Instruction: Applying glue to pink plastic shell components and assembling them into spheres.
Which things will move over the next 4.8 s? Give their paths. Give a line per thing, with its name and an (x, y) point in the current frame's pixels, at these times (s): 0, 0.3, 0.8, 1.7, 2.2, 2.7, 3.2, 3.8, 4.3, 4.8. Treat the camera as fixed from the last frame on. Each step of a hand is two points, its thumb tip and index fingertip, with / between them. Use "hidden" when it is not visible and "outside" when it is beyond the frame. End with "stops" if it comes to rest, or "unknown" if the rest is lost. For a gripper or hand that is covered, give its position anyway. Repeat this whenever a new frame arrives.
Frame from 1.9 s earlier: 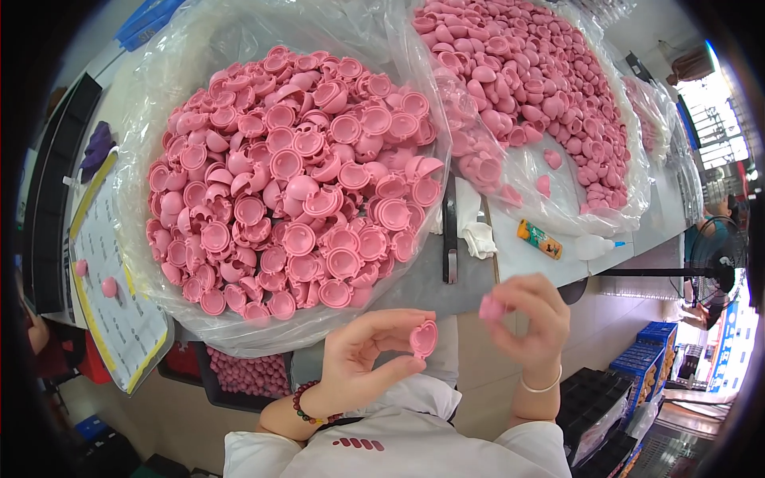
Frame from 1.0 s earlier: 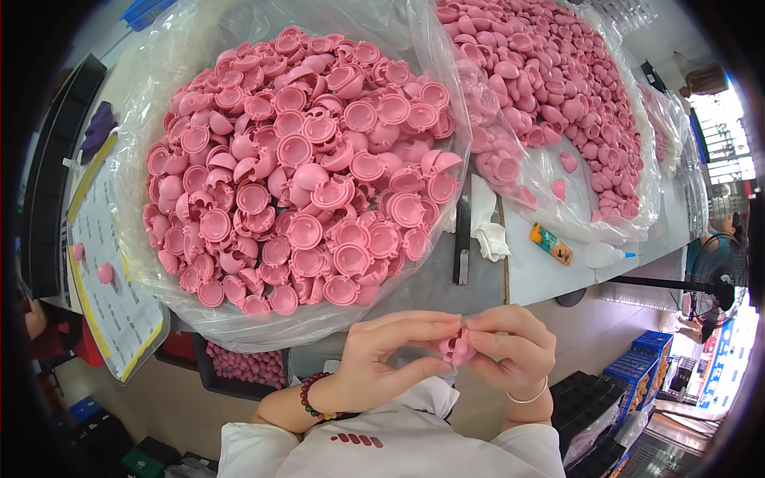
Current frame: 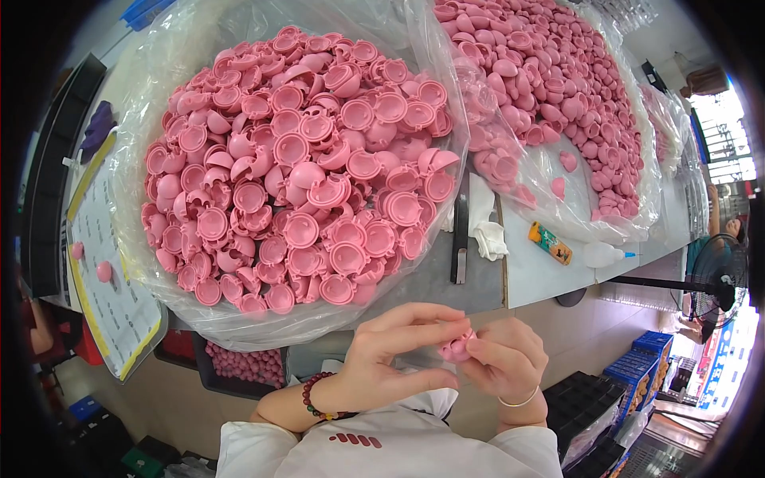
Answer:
pink plastic shell half: (451, 351) (441, 347) (440, 348) (459, 354) (445, 350) (467, 361) (478, 385) (471, 391) hidden hidden
pink plastic shell cap: (464, 347) (453, 343) (450, 345) (460, 352) (445, 350) (467, 361) (478, 385) (471, 391) hidden hidden
white glue bottle with blue tip: (604, 255) (604, 255) (604, 255) (604, 255) (604, 255) (605, 254) (606, 254) (607, 260) (545, 245) (518, 234)
left hand: (452, 380)/(460, 327) (453, 375)/(455, 321) (450, 371)/(452, 331) (420, 363)/(447, 328) (394, 343)/(442, 325) (433, 372)/(445, 319) (437, 396)/(444, 341) (405, 392)/(410, 361) (411, 429)/(424, 411) (379, 450)/(392, 425)
right hand: (449, 351)/(466, 344) (447, 357)/(463, 356) (448, 357)/(458, 357) (494, 351)/(520, 345) (596, 268)/(618, 262) (597, 256)/(598, 256) (597, 254)/(595, 257) (567, 258)/(573, 249) (517, 253)/(521, 232) (509, 247)/(512, 227)

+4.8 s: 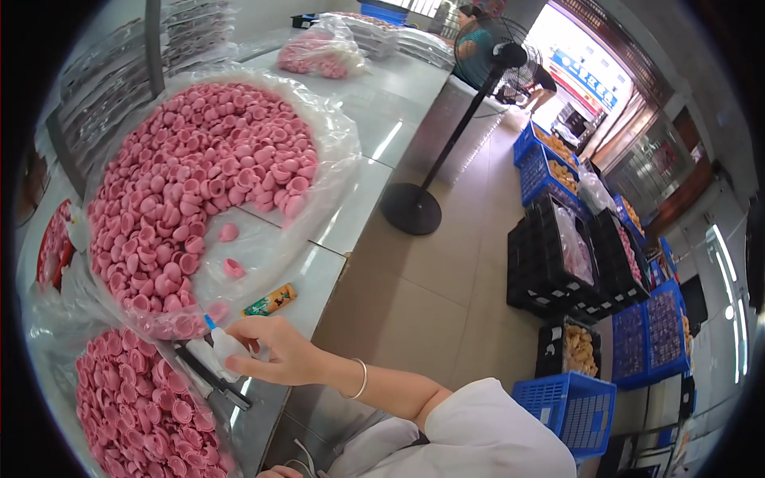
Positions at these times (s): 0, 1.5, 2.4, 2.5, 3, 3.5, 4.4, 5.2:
white glue bottle with blue tip: (228, 349) (278, 314) (268, 264) (259, 273) (294, 241) (290, 250) stops
right hand: (233, 363)/(231, 341) (270, 332)/(271, 306) (300, 282)/(296, 264) (292, 287)/(288, 270) (304, 266)/(314, 257) (295, 278)/(305, 259) (296, 282)/(304, 265) (299, 279)/(310, 267)

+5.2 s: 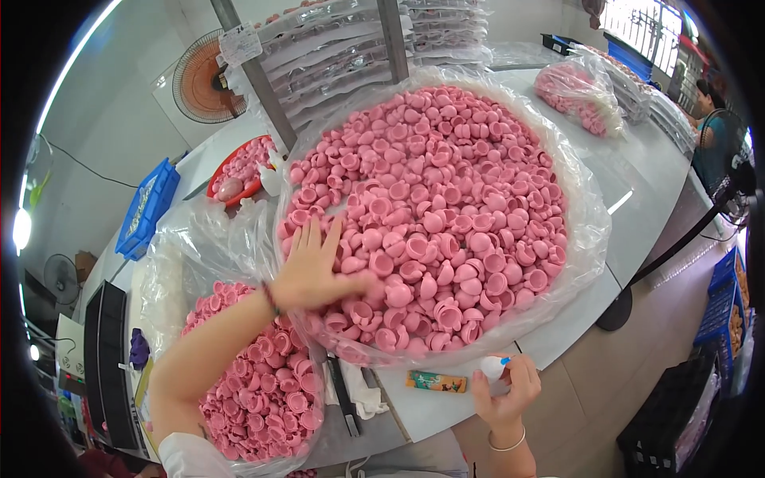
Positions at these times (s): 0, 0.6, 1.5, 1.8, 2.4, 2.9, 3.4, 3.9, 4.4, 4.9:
white glue bottle with blue tip: (493, 367) (500, 360) (620, 241) (606, 214) (607, 211) (606, 212) (605, 211) (606, 214) (607, 194) (607, 194)
large clear bag of pink shell caps: (430, 215) (430, 215) (430, 215) (430, 216) (433, 225) (435, 214) (438, 220) (432, 232) (431, 238) (423, 236)
left hand: (368, 285)/(338, 216) (402, 263)/(394, 209) (316, 259)/(313, 208) (409, 125)/(412, 107) (437, 106)/(431, 104) (458, 209)/(465, 196) (469, 288)/(476, 275) (471, 328)/(475, 317) (475, 312)/(474, 303) (478, 325)/(481, 309)
right hand: (481, 371)/(497, 365) (484, 368)/(503, 358) (612, 242)/(616, 251) (601, 216)/(605, 219) (598, 220)/(601, 219) (598, 220)/(601, 218) (595, 219)/(600, 217) (596, 222)/(600, 217) (633, 197)/(641, 187) (471, 111)/(455, 93)

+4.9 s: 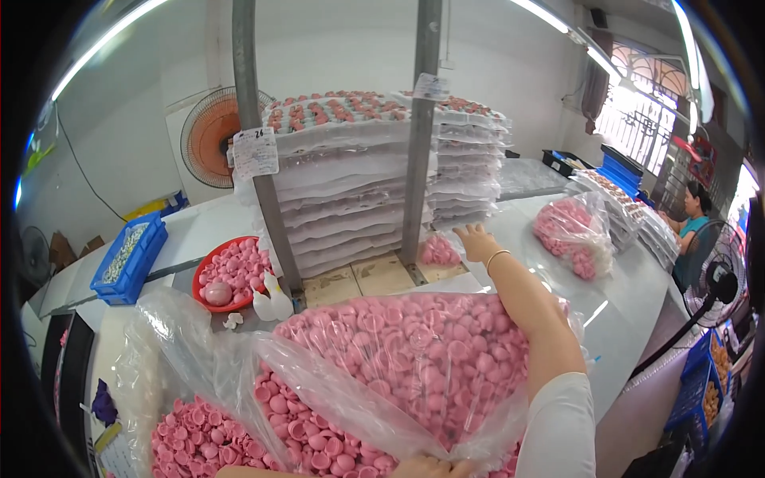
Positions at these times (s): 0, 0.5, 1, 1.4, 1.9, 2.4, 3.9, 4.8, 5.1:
large clear bag of pink shell caps: (406, 376) (405, 376) (405, 382) (401, 384) (399, 383) (398, 386) stops
small clear bag of pink parts: (439, 249) (438, 239) (452, 227) (462, 250) (461, 250) (446, 238) (450, 245) (442, 251) (449, 244)
right hand: (472, 249)/(460, 227) (448, 219)/(449, 217) (462, 193)/(468, 202) (461, 211)/(465, 215) (461, 249)/(466, 245) (453, 226)/(455, 235) (457, 228)/(462, 212) (445, 244)/(451, 226) (453, 230)/(455, 224)

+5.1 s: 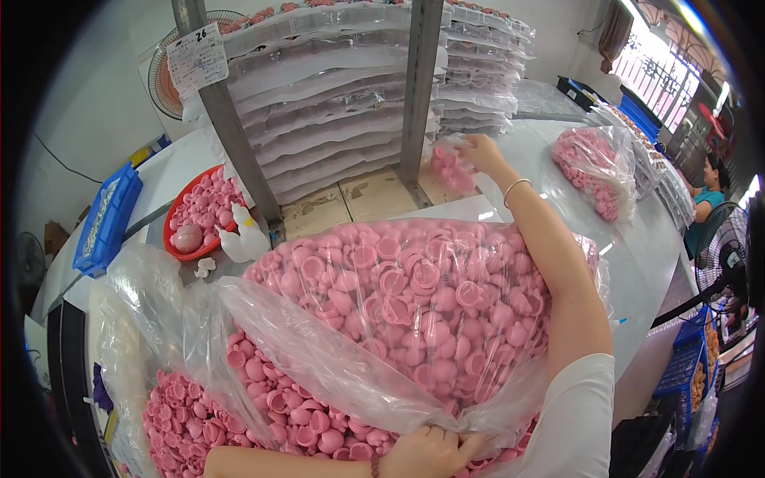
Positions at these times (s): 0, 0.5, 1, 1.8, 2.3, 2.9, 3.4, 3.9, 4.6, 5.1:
white glue bottle with blue tip: (614, 324) (614, 324) (614, 324) (614, 324) (602, 298) (602, 435) outside outside outside outside
large clear bag of pink shell caps: (397, 335) (402, 329) (418, 334) (416, 327) stops
pink plastic shell half: hidden hidden hidden hidden hidden hidden hidden (176, 471) outside outside
left hand: (460, 454)/(460, 442) (459, 445)/(469, 430) (483, 171)/(480, 144) outside outside outside/(192, 458) (200, 465)/(190, 456) outside/(178, 475) outside outside
right hand: (458, 149)/(460, 143) (453, 164)/(459, 147) outside (603, 352)/(614, 338) (595, 301)/(596, 291) (600, 411)/(600, 390) outside outside outside outside

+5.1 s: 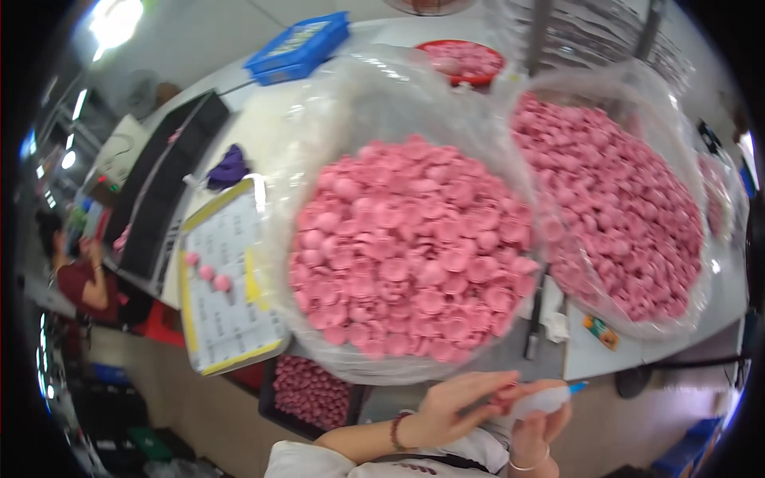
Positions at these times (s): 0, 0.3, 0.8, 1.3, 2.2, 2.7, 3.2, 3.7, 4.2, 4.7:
white glue bottle with blue tip: (541, 402) (580, 386) (591, 385) (551, 410) (538, 411) (542, 412) (683, 339) (691, 347) (648, 355) (635, 339)
pink plastic shell half: (504, 398) (495, 382) (506, 404) (474, 388) (475, 393) (472, 393) (465, 393) (466, 392) (464, 401) (453, 393)
left hand: (493, 406)/(505, 374) (484, 402)/(497, 359) (491, 424)/(507, 384) (469, 413)/(470, 373) (467, 418)/(464, 378) (466, 416)/(466, 383) (455, 410)/(457, 380) (444, 404)/(463, 369) (456, 419)/(453, 377) (440, 415)/(442, 370)
right hand: (527, 413)/(529, 386) (593, 391)/(588, 367) (604, 396)/(594, 359) (571, 433)/(555, 386) (545, 442)/(527, 391) (546, 442)/(531, 390) (680, 340)/(691, 335) (693, 346)/(696, 344) (640, 359)/(656, 348) (638, 319)/(662, 304)

